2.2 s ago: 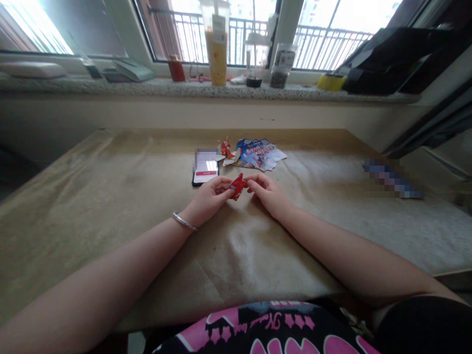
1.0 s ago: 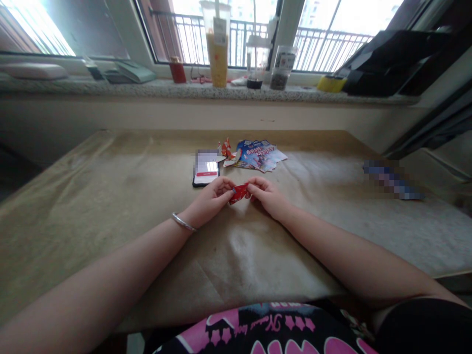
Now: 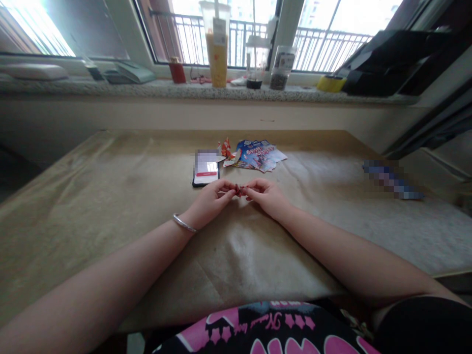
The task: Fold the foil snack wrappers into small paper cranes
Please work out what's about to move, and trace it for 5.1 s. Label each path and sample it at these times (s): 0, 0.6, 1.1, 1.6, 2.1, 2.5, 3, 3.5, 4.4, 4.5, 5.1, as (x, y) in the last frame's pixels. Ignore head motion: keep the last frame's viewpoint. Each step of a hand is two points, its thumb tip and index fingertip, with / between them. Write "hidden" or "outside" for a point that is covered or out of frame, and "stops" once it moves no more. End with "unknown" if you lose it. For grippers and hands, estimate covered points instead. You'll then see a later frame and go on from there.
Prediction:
left hand: (238, 193)/(237, 192) (239, 193)/(237, 191) (234, 191)/(231, 194) (230, 188)/(224, 191) (226, 183)/(224, 184) (229, 186)/(224, 188) (236, 189)/(233, 191) (236, 186)/(235, 191) (233, 184)/(229, 190) (233, 183)/(229, 189) (234, 183)/(233, 188)
right hand: (240, 189)/(244, 193) (242, 188)/(246, 193) (243, 186)/(251, 190) (248, 182)/(257, 185) (254, 180)/(257, 178) (245, 182)/(252, 183) (239, 187)/(246, 189) (241, 186)/(244, 193) (245, 184)/(246, 188) (245, 184)/(246, 187) (246, 183)/(245, 183)

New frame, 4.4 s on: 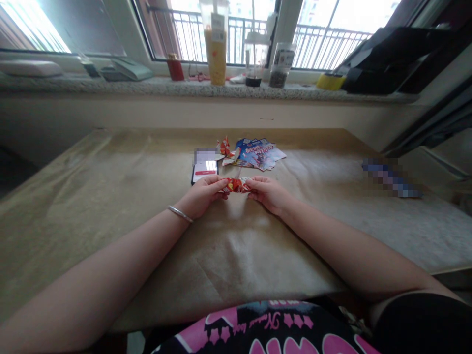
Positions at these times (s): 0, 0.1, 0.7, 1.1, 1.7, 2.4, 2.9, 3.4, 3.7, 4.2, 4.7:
red wrapper paper crane: (235, 185) (235, 185) (236, 183) (237, 182) (238, 181) (236, 182) (236, 179) (237, 177) stops
left hand: (231, 181)/(227, 188) (231, 180)/(228, 187) (233, 181)/(232, 186) (230, 178)/(229, 184) (233, 177)/(230, 185) (227, 175)/(230, 182) (228, 174)/(231, 181) (226, 171)/(229, 180) (222, 169)/(215, 187) (228, 174)/(225, 189) (237, 191)/(239, 197)
right hand: (243, 181)/(245, 185) (244, 181)/(245, 185) (245, 181)/(244, 181) (246, 181)/(241, 180) (247, 181)/(242, 179) (243, 177)/(247, 183) (246, 176)/(250, 179) (253, 171)/(249, 171) (257, 164)/(255, 171) (254, 175)/(259, 172) (244, 178)/(250, 174)

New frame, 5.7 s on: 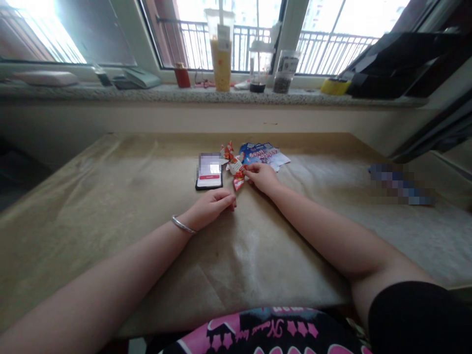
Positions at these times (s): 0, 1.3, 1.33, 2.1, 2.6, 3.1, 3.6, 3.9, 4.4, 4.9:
blue printed wrapper square: (261, 156) (261, 156) (261, 156) (261, 156) (260, 160) (259, 161) (261, 163) (262, 166) (259, 179) (258, 180)
left hand: (237, 197)/(231, 211) (235, 199)/(233, 212) (235, 199)/(233, 212) (236, 200)/(233, 212) (236, 200)/(233, 212) (236, 200)/(234, 212) (236, 201)/(233, 212) (236, 201)/(233, 213) (236, 201)/(236, 209) (236, 207)/(241, 191)
right hand: (243, 172)/(243, 173) (244, 169)/(243, 161) (245, 170)/(244, 162) (265, 176)/(262, 169) (260, 178)/(260, 170) (260, 180)/(261, 181) (261, 181)/(261, 178) (262, 184)/(264, 185) (262, 203)/(264, 202) (261, 206)/(263, 208)

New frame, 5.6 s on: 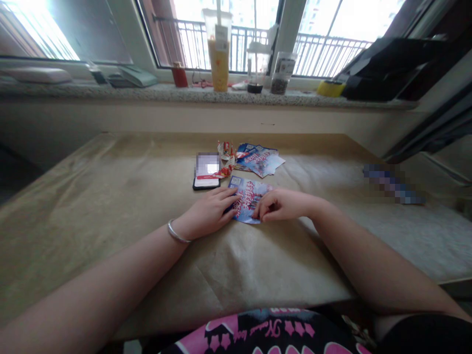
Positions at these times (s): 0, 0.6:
left hand: (237, 211)/(242, 198) (236, 217)/(245, 213)
right hand: (263, 220)/(262, 225) (260, 210)/(260, 210)

